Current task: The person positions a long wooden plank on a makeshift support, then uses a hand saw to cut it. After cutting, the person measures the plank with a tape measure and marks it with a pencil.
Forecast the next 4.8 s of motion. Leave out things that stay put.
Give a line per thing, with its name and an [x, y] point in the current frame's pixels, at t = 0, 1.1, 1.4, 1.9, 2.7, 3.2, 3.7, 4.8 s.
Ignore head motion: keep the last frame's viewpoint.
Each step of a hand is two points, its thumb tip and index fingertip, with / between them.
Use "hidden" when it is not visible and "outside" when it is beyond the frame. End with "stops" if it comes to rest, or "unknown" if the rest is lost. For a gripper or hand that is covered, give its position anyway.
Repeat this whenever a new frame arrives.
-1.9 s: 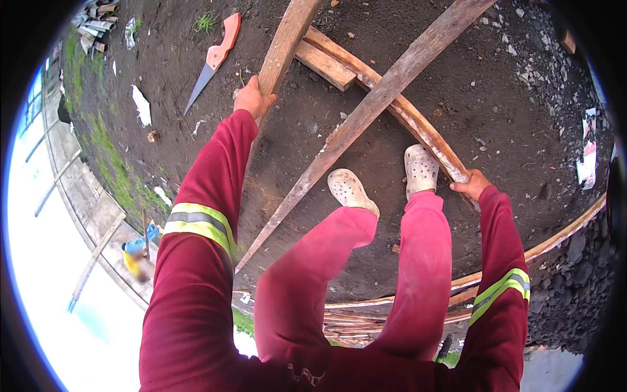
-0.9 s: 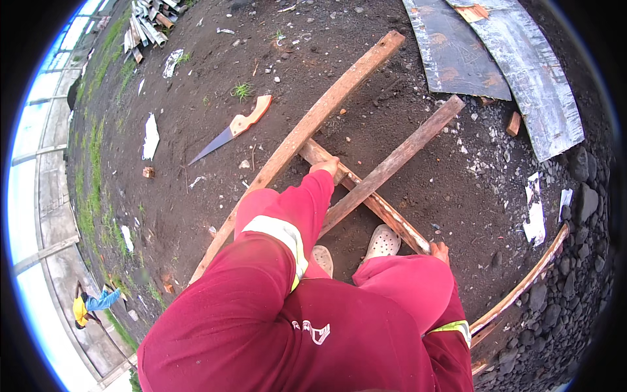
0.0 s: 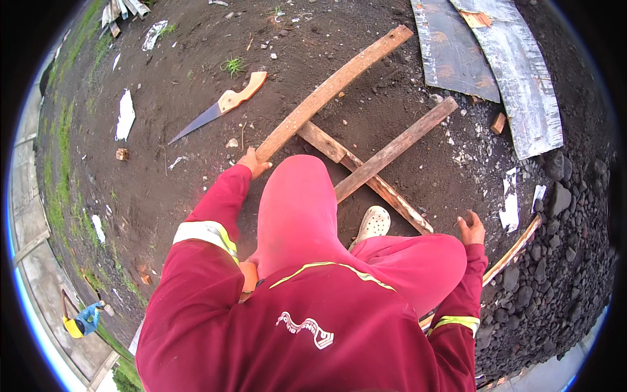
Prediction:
hand saw with orange handle: [223, 105] [223, 105] [223, 105] [223, 105] [224, 108] [204, 99] [257, 94] [347, 127]
long light-brown wooden plank: [263, 155] [252, 154] [251, 153] [254, 160] [249, 169] stops
short wooden support beam with block: [361, 171] [331, 145] [320, 137] [341, 158] stops
left hand: [270, 162]/[250, 143] [264, 163]/[257, 148] [264, 163]/[256, 148] [267, 145]/[249, 131] [244, 98]/[244, 94] [234, 98]/[222, 93] [320, 126]/[317, 97] [299, 99]/[276, 106]
right hand: [458, 219]/[467, 211] [334, 158]/[347, 144] [322, 147]/[336, 134] [345, 138]/[358, 124] [482, 250]/[487, 247] [509, 222]/[527, 208] [334, 111]/[322, 71] [368, 145]/[372, 151]

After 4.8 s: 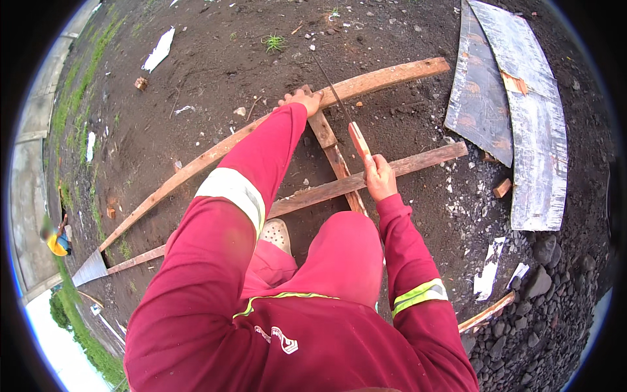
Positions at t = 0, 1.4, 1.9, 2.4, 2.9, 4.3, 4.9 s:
hand saw with orange handle: [353, 129] [352, 144] [339, 111] [347, 132] [343, 111] [354, 150] [354, 151]
left hand: [319, 93]/[296, 93] [321, 90]/[301, 97] [322, 91]/[306, 96] [321, 93]/[291, 98] [289, 129]/[278, 108] stops
right hand: [367, 157]/[368, 166] [368, 174]/[372, 186] [353, 135]/[359, 151] [365, 163]/[371, 178] [365, 150]/[369, 151] [374, 193]/[380, 173] [369, 190]/[376, 170]

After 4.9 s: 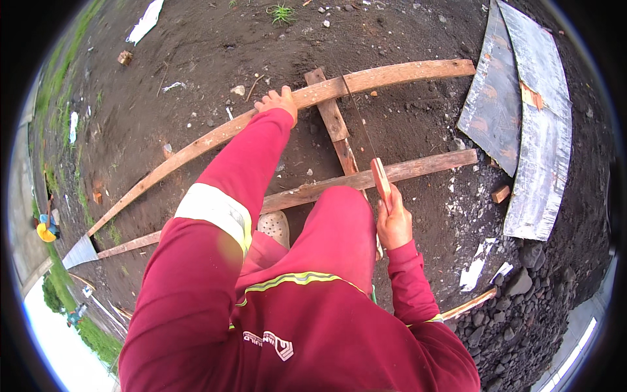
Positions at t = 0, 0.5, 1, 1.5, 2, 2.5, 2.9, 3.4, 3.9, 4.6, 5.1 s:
hand saw with orange handle: [376, 163] [379, 172] [375, 105] [373, 185] [324, 180] [287, 176] [383, 171] [466, 135] [442, 97] [459, 122] [428, 93]
left hand: [291, 113]/[282, 90] [291, 112]/[282, 90] [293, 109]/[284, 86] [270, 59]/[289, 63] [194, 112]/[197, 111] [152, 162]/[155, 160] [197, 149]/[187, 142] [238, 152]/[217, 137] [241, 153]/[221, 134] [233, 156]/[212, 137] [232, 152]/[212, 135]
right hand: [380, 193]/[389, 173] [383, 205]/[392, 185] [382, 150]/[391, 133] [386, 246]/[385, 232] [383, 212]/[380, 202] [354, 187]/[351, 171] [440, 210]/[434, 190] [505, 158]/[504, 144] [474, 108]/[475, 91] [496, 135]/[491, 118] [467, 109]/[466, 97]

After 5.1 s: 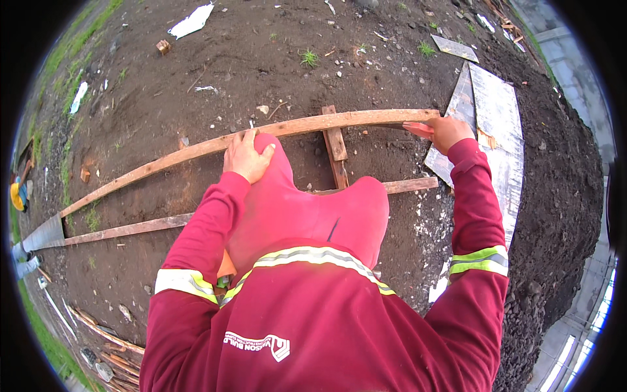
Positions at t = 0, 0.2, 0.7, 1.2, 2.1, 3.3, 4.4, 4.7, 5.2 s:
hand saw with orange handle: [409, 127] [407, 137] [411, 137] [417, 139] [370, 149] [369, 151] [364, 154] stops
left hand: [268, 146]/[251, 131] [268, 146]/[251, 130] [268, 145]/[251, 130] [268, 144]/[253, 128] [264, 144]/[251, 128] [277, 148]/[261, 132] [281, 121]/[275, 110] unknown
right hand: [434, 136]/[433, 130] [434, 138]/[434, 134] [438, 144]/[437, 140] [429, 187]/[432, 168] [375, 180]/[381, 165] [375, 182]/[383, 166] [367, 182]/[374, 169] stops

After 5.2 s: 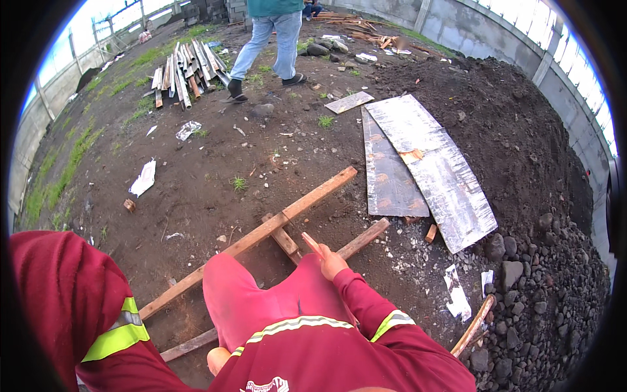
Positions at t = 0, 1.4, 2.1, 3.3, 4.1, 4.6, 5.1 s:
hand saw with orange handle: [305, 237] [309, 234] [310, 233] [291, 220] [326, 255] stops
right hand: [322, 258]/[321, 245] [325, 253]/[324, 238] [326, 252]/[325, 238] [309, 243]/[309, 229] [343, 276]/[342, 259] [339, 273]/[338, 257] [339, 271]/[337, 255]

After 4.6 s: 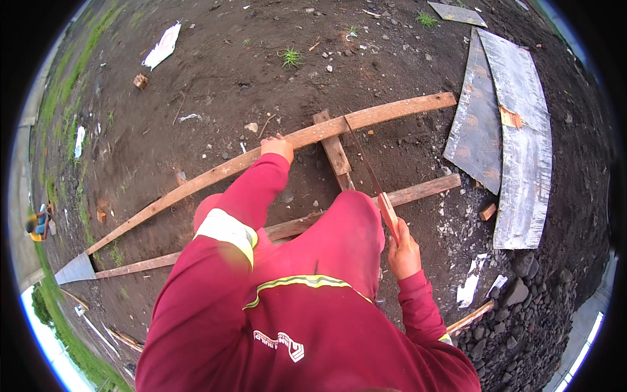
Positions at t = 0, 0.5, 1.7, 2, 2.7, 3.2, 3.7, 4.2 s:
hand saw with orange handle: [382, 196] [382, 192] [376, 176] [371, 168] [383, 196] [386, 200] [384, 200] [380, 190]
right hand: [390, 228]/[397, 209] [391, 225]/[397, 206] [385, 212]/[392, 194] [381, 208]/[388, 190] [391, 232]/[399, 212] [395, 236]/[403, 215] [392, 234]/[400, 214] [390, 227]/[398, 207]

